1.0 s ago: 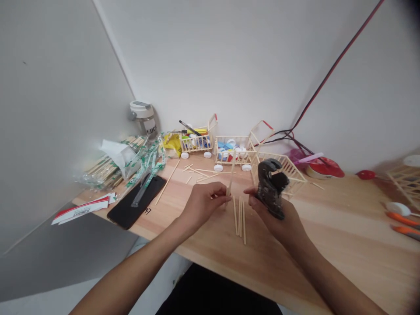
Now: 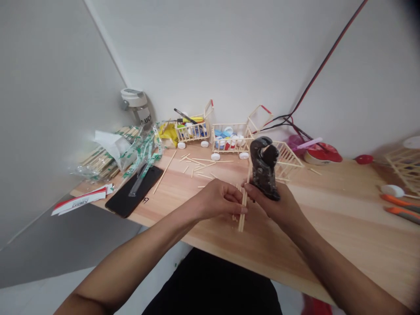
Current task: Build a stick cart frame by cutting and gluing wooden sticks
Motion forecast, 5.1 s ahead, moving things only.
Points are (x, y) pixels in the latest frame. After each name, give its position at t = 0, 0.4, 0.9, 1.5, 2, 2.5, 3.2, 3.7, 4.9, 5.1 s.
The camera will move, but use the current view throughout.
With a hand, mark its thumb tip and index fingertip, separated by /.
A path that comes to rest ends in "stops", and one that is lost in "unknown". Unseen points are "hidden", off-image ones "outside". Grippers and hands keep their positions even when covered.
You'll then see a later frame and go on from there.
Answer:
black hand cutter: (264, 167) (277, 161) (282, 159) (283, 161) (281, 162) (268, 166) (251, 179) hidden (251, 184) (250, 185)
short wooden stick: (243, 212) (250, 207) (254, 202) (254, 205) (251, 205) (244, 209) (201, 185) (214, 185) (224, 191) (222, 192)
wooden stick: (245, 197) (253, 195) (257, 191) (258, 192) (254, 194) (247, 198) (208, 164) (221, 166) (232, 176) (231, 177)
left hand: (253, 214)/(248, 210) (257, 217)/(253, 208) (256, 225)/(246, 210) (258, 232)/(253, 220) (259, 214)/(247, 204) (258, 197)/(253, 205) (215, 172)/(213, 184) (228, 175)/(225, 184) (237, 184)/(232, 195) (234, 185)/(231, 195)
right hand: (245, 185)/(248, 189) (252, 177)/(260, 192) (255, 174)/(261, 188) (254, 176)/(261, 191) (254, 177)/(260, 192) (249, 181)/(255, 193) (257, 186)/(244, 187) unknown

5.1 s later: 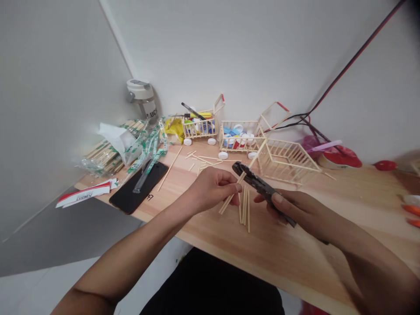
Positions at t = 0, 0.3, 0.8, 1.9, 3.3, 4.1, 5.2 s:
black hand cutter: (261, 188) (257, 188) (256, 187) (251, 187) (225, 184) (256, 171) (289, 163)
short wooden stick: (232, 194) (228, 197) (226, 198) (225, 199) (201, 200) (210, 196) (259, 205)
wooden stick: (242, 179) (239, 182) (237, 182) (234, 183) (205, 185) (212, 195) (227, 206)
left hand: (245, 188)/(241, 198) (246, 191)/(240, 200) (245, 191)/(238, 200) (235, 193)/(233, 202) (210, 190)/(208, 198) (220, 189)/(217, 195) (182, 154)/(179, 152)
right hand: (268, 193)/(261, 207) (265, 196)/(259, 208) (262, 199)/(263, 211) (252, 198)/(266, 214) (225, 190)/(244, 201) (260, 176)/(261, 201) (261, 177)/(263, 191)

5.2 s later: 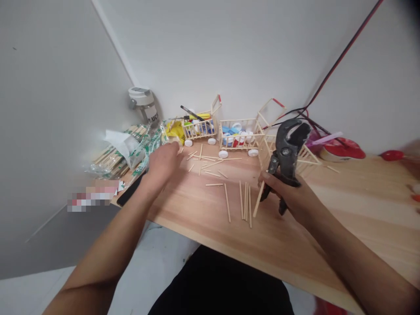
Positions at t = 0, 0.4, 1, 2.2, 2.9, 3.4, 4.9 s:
black hand cutter: (286, 157) (284, 158) (278, 159) (277, 160) (290, 154) (266, 168) (284, 157)
short wooden stick: (259, 199) (257, 199) (255, 200) (254, 201) (256, 199) (258, 214) (255, 176)
wooden stick: (170, 171) (170, 172) (231, 177) (258, 189) (258, 195) (253, 201) (250, 167)
left hand: (183, 155)/(180, 153) (175, 160)/(174, 160) (243, 164)/(232, 165) (270, 197)/(257, 191) (215, 176)/(219, 179) (230, 167)/(240, 165) (255, 181)/(253, 184)
right hand: (259, 173)/(263, 186) (258, 173)/(263, 186) (255, 175)/(260, 188) (254, 177)/(262, 189) (262, 171)/(262, 182) (246, 189)/(248, 194) (257, 173)/(257, 177)

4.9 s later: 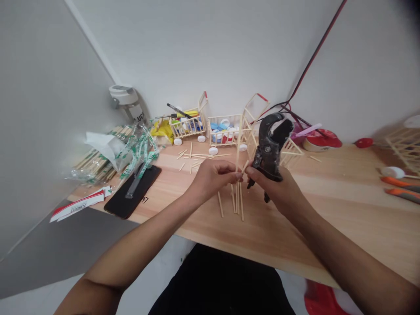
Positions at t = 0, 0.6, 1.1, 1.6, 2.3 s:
black hand cutter: (269, 151) (260, 157) (266, 151) (256, 158) (248, 162)
short wooden stick: (243, 171) (239, 193) (225, 162) (223, 161) (230, 158)
wooden stick: (238, 162) (241, 185) (225, 152) (218, 151) (224, 145)
left hand: (243, 176)/(242, 179) (253, 189)/(245, 194) (228, 170)/(227, 179) (235, 163)/(229, 170) (243, 159)/(234, 167)
right hand: (245, 168)/(246, 171) (242, 176)/(247, 181) (246, 168)/(246, 171) (240, 174)/(240, 176) (237, 181)/(246, 188)

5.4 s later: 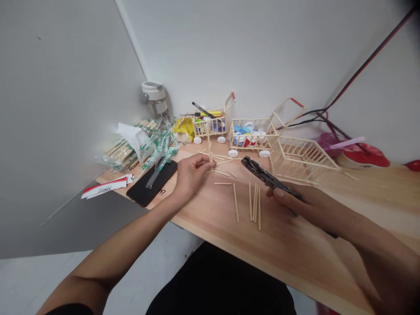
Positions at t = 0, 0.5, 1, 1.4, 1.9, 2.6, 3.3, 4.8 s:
black hand cutter: (269, 179) (268, 180) (269, 180) (267, 182) (267, 189) (263, 190) (260, 189) (215, 177)
short wooden stick: (211, 160) (216, 159) (212, 157) (230, 193) (237, 203) (231, 202) (228, 199) (191, 194)
wooden stick: (210, 149) (217, 153) (212, 146) (236, 172) (249, 184) (245, 183) (241, 182) (197, 179)
left hand: (217, 163)/(215, 165) (218, 165)/(218, 169) (216, 164)/(215, 167) (242, 191)/(238, 193) (248, 201)/(248, 201) (244, 203)/(243, 200) (239, 199)/(240, 198) (202, 191)/(200, 188)
right hand: (272, 189)/(276, 202) (271, 190)/(273, 201) (271, 191)/(273, 199) (274, 195)/(272, 203) (274, 201)/(276, 214) (267, 204)/(277, 213) (262, 201)/(273, 212) (213, 183)/(236, 191)

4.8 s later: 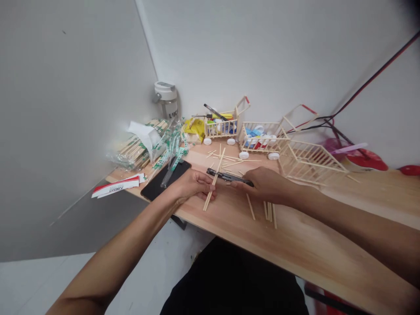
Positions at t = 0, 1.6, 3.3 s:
black hand cutter: (230, 178) (395, 189) (413, 183)
short wooden stick: (209, 193) (235, 198) (255, 192)
wooden stick: (215, 179) (238, 196) (259, 189)
left hand: (222, 190)/(217, 188) (240, 189)/(232, 196) (260, 192)/(250, 195)
right hand: (230, 183)/(249, 191) (397, 205)/(376, 219) outside/(394, 197)

